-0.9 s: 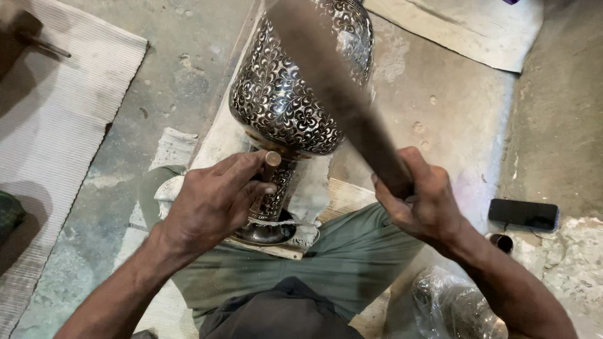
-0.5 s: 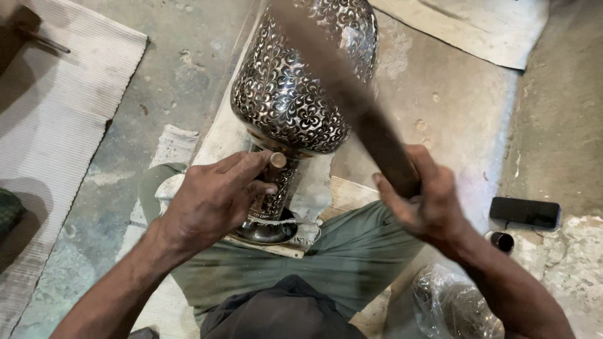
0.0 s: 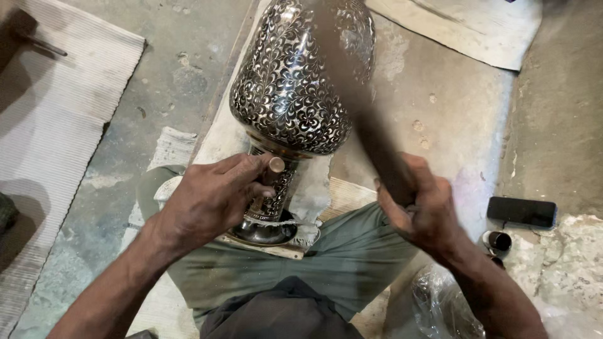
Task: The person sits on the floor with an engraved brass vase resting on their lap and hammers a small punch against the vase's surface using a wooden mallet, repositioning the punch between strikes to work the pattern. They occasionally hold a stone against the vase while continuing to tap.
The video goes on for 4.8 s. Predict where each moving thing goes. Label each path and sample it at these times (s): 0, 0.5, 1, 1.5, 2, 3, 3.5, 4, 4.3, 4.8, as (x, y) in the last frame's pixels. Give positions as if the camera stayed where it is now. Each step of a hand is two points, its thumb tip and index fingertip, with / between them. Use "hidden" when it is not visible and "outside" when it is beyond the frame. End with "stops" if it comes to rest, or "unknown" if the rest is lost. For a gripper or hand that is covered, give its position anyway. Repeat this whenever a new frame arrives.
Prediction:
long wooden mallet: (358, 104) (320, 164) (512, 124) (528, 127) (328, 142) (319, 153) (343, 148) (343, 150) (556, 132) (335, 156)
small metal punch: (274, 168) (284, 165) (294, 162) (287, 159) (287, 158) (294, 160) (298, 162) (298, 164) (298, 162) hidden
left hand: (245, 186)/(270, 164) (262, 188)/(268, 166) (258, 182)/(287, 153) (257, 182)/(285, 147) (259, 184)/(281, 150) (262, 181)/(291, 146) (261, 175)/(294, 157) (255, 175)/(293, 156) (254, 176)/(293, 152) (259, 175)/(300, 157)
right hand: (381, 180)/(394, 158) (390, 192)/(397, 174) (397, 193)/(405, 181) (406, 186)/(413, 180) (392, 185)/(395, 169) (387, 192)/(390, 160) (387, 189)/(396, 168) (391, 191)/(400, 170) (406, 188)/(419, 171) (395, 185)/(405, 180)

